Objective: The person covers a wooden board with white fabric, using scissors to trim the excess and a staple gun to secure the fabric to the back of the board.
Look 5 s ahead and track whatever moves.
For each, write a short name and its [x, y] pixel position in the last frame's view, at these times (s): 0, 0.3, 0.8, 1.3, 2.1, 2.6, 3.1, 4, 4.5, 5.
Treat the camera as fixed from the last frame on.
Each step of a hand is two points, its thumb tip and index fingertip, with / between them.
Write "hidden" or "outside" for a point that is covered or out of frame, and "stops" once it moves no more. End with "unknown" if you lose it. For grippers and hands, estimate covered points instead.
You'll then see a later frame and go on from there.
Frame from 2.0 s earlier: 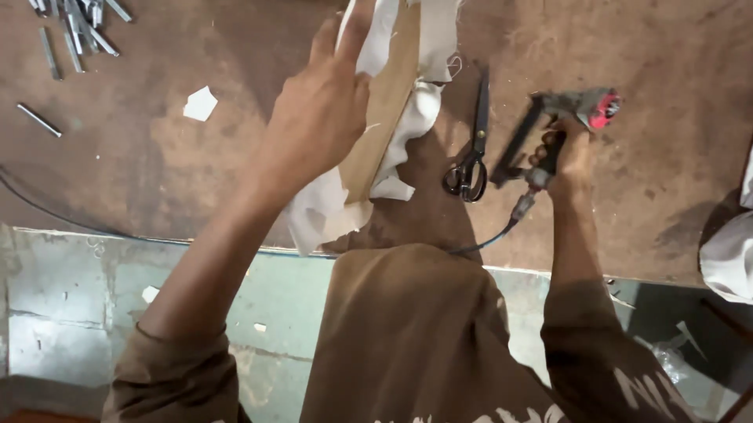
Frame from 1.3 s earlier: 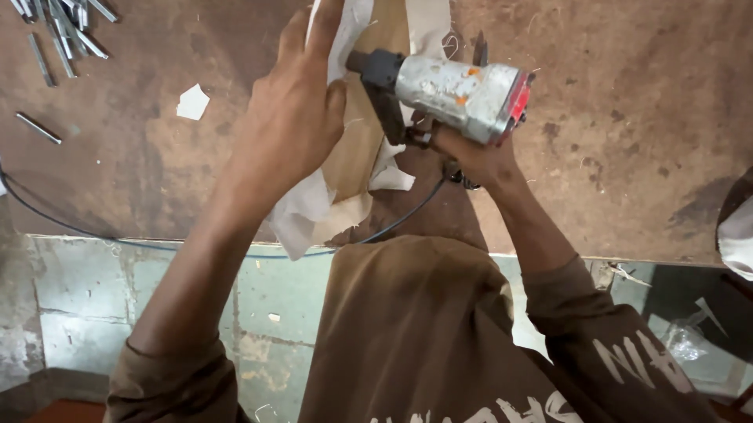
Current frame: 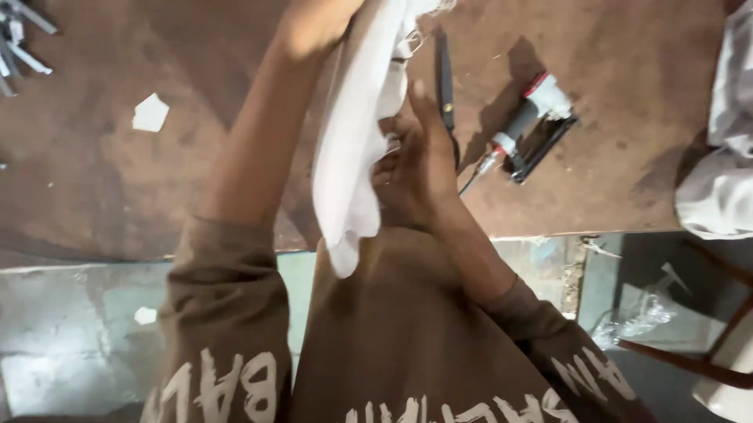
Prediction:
wooden board covered with white fabric: [359, 123] [323, 116] [308, 121] [316, 124] [337, 133] [330, 143] [351, 102] [335, 108] [338, 111] [274, 135]
silver and red pneumatic staple gun: [535, 120] [535, 120] [535, 120] [530, 107] [415, 119] [403, 144] [412, 157] [394, 163] [372, 176] [544, 108]
left hand: outside [289, 28]/[325, 36] [279, 92]/[283, 78] [296, 102]/[287, 47] [311, 107]/[308, 38] [311, 124]/[311, 49] [281, 124]/[287, 68] [287, 149]/[235, 85] [288, 153]/[168, 103] [233, 221]/[207, 213]
right hand: [429, 101]/[380, 118] [345, 63]/[322, 88] [324, 61]/[311, 87] [497, 117]/[542, 110] [401, 153]/[396, 128] [401, 167]/[385, 143] [393, 181]/[377, 158] [381, 197]/[368, 166] [379, 207]/[372, 177] [525, 133]/[551, 104]

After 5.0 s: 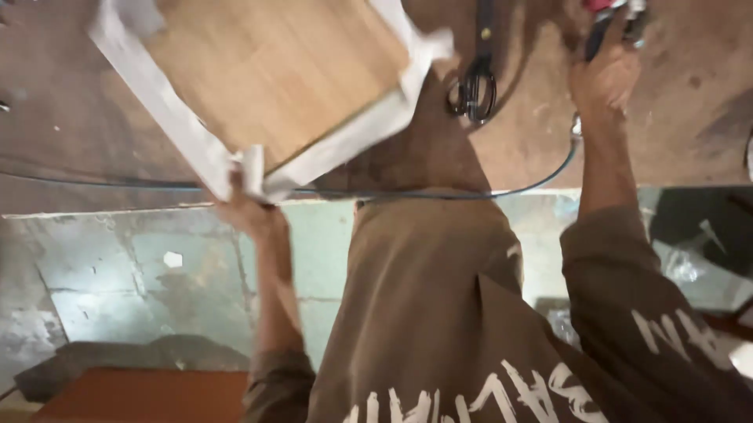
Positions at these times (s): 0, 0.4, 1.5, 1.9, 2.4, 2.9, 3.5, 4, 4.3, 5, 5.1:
wooden board covered with white fabric: [277, 65] [319, 64] [331, 81] [332, 76] [335, 74] [341, 78] [341, 77] [354, 72] [353, 69] [356, 61] [352, 65]
silver and red pneumatic staple gun: [612, 21] [580, 63] stops
large black scissors: [482, 53] [482, 53] [484, 76] [496, 120] [459, 137] [444, 133] [421, 115] [402, 112] [395, 107] [411, 123] [406, 130]
left hand: [238, 166]/[210, 158] [349, 164]/[337, 149] [372, 125]/[375, 121] [371, 128]/[375, 119] [368, 130]/[374, 120] [370, 121]/[375, 116] [375, 140]/[375, 105] [331, 105]/[331, 103] [337, 107]/[340, 99] [360, 122]/[352, 105] [359, 119]/[354, 105]
right hand: [576, 58]/[616, 18] [499, 92]/[527, 63] [477, 92]/[489, 67] [489, 145]/[496, 149] [471, 164]/[491, 139] [458, 163]/[474, 142] [430, 149]/[452, 118] [416, 145]/[440, 123] [402, 143]/[429, 117] [404, 128]/[411, 115] [408, 130]/[407, 119]

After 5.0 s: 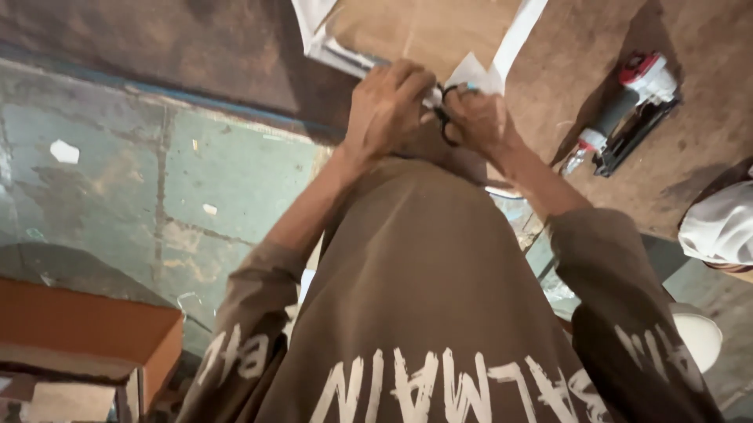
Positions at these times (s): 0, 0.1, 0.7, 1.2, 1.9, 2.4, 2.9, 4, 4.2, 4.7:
wooden board covered with white fabric: [418, 26] [412, 29] [407, 44] [397, 25] outside [377, 5] [403, 39] [454, 46] stops
large black scissors: [438, 108] [430, 115] [469, 73] [550, 135] [528, 122] [534, 141] [484, 94] [516, 36] [514, 39] [526, 38]
short white fabric strip: hidden hidden [315, 99] [339, 119] hidden hidden hidden hidden hidden hidden
left hand: [427, 101]/[430, 82] [429, 98]/[435, 82] [265, 101]/[267, 82] [475, 99]/[484, 58] [513, 3]/[506, 5] outside [412, 35]/[381, 37] outside outside outside
right hand: [443, 115]/[456, 104] [445, 119]/[449, 107] [475, 124]/[491, 111] [519, 148]/[520, 162] [513, 151]/[502, 169] [526, 168]/[503, 187] [500, 126]/[463, 152] [516, 78]/[465, 90] [509, 70]/[465, 92] [528, 73]/[480, 93]

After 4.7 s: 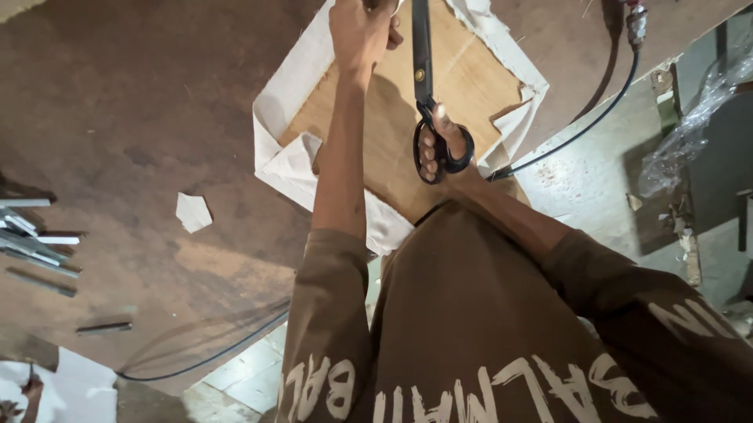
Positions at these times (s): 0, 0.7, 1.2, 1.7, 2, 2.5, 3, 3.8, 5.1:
wooden board covered with white fabric: [394, 112] [398, 99] [376, 127] [361, 127] [359, 130] [385, 101] [427, 82] [406, 106] [418, 99]
large black scissors: [422, 80] [520, 61] outside [483, 13] [427, 115] [467, 118] [605, 119] [525, 100] [520, 95]
left hand: outside/[388, 5] outside [399, 1]/outside [333, 116]/[305, 107] [239, 206]/[227, 206] [306, 181]/[304, 182] [519, 116]/[506, 58] [470, 121]/[480, 108] [485, 133]/[494, 115]
right hand: [447, 102]/[430, 142] [507, 127]/[543, 123] [532, 14]/outside [539, 51]/[540, 46] [466, 148]/[492, 122] [486, 167]/[503, 163] [591, 190]/[637, 157] [574, 120]/[586, 93] [537, 106]/[529, 86]

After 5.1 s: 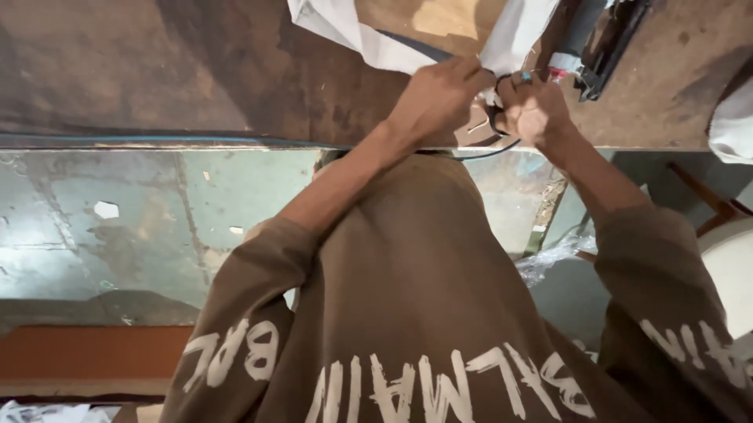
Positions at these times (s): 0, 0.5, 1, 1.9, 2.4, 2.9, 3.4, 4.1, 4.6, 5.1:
wooden board covered with white fabric: [424, 21] [436, 8] [436, 8] outside outside [416, 19] outside outside [436, 7] [453, 47]
large black scissors: [492, 96] [436, 58] [415, 50] [436, 49] [424, 43] [503, 29] [655, 119] [700, 64] [690, 63] [690, 63]
long white fabric strip: [388, 53] [405, 62] [405, 68] [383, 73] [373, 76] outside outside stops
left hand: [464, 96]/[486, 79] [494, 117]/[516, 88] [518, 121]/[536, 104] [333, 53]/[334, 41] [321, 42]/[325, 31] [266, 34]/[257, 13] [503, 93]/[532, 56] [448, 79]/[453, 59] [305, 130]/[334, 94] outside
right hand: [499, 115]/[503, 93] [483, 92]/[479, 80] [467, 96]/[455, 76] [481, 94]/[488, 51] [470, 79]/[481, 39] [481, 64]/[517, 65] [630, 125]/[617, 146] [659, 91]/[680, 84] outside outside

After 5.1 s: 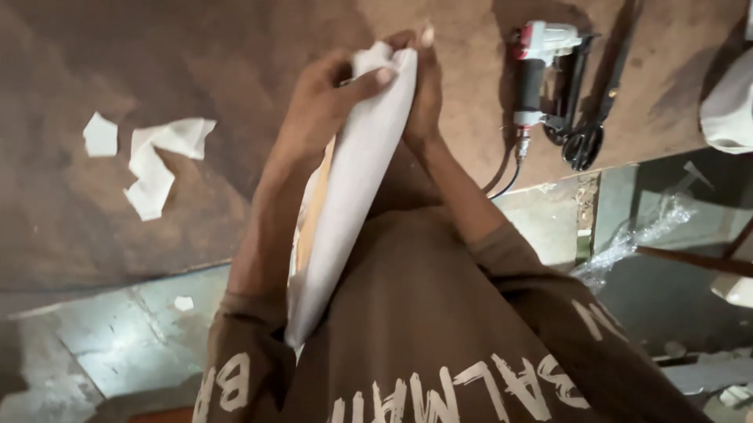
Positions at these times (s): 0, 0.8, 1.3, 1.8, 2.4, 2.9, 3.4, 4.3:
wooden board covered with white fabric: [353, 176] [353, 174] [344, 174] [306, 149] [285, 153] [275, 164] [273, 160] [260, 156]
silver and red pneumatic staple gun: [545, 76] [545, 76] [545, 76] [545, 76] [530, 99] [473, 142] [436, 163] [474, 115]
left hand: [375, 75]/[374, 70] [364, 69]/[360, 61] [387, 86]/[381, 72] [416, 134]/[416, 113] [417, 139]/[412, 124] [412, 130]/[407, 122] [408, 132]/[409, 117] [329, 215]/[303, 203]
right hand: [430, 43]/[386, 57] [387, 85]/[380, 80] [387, 65]/[357, 54] [404, 107]/[389, 101] [500, 103]/[552, 86] [475, 166]/[476, 154] [447, 180]/[462, 180] [365, 209]/[367, 198]

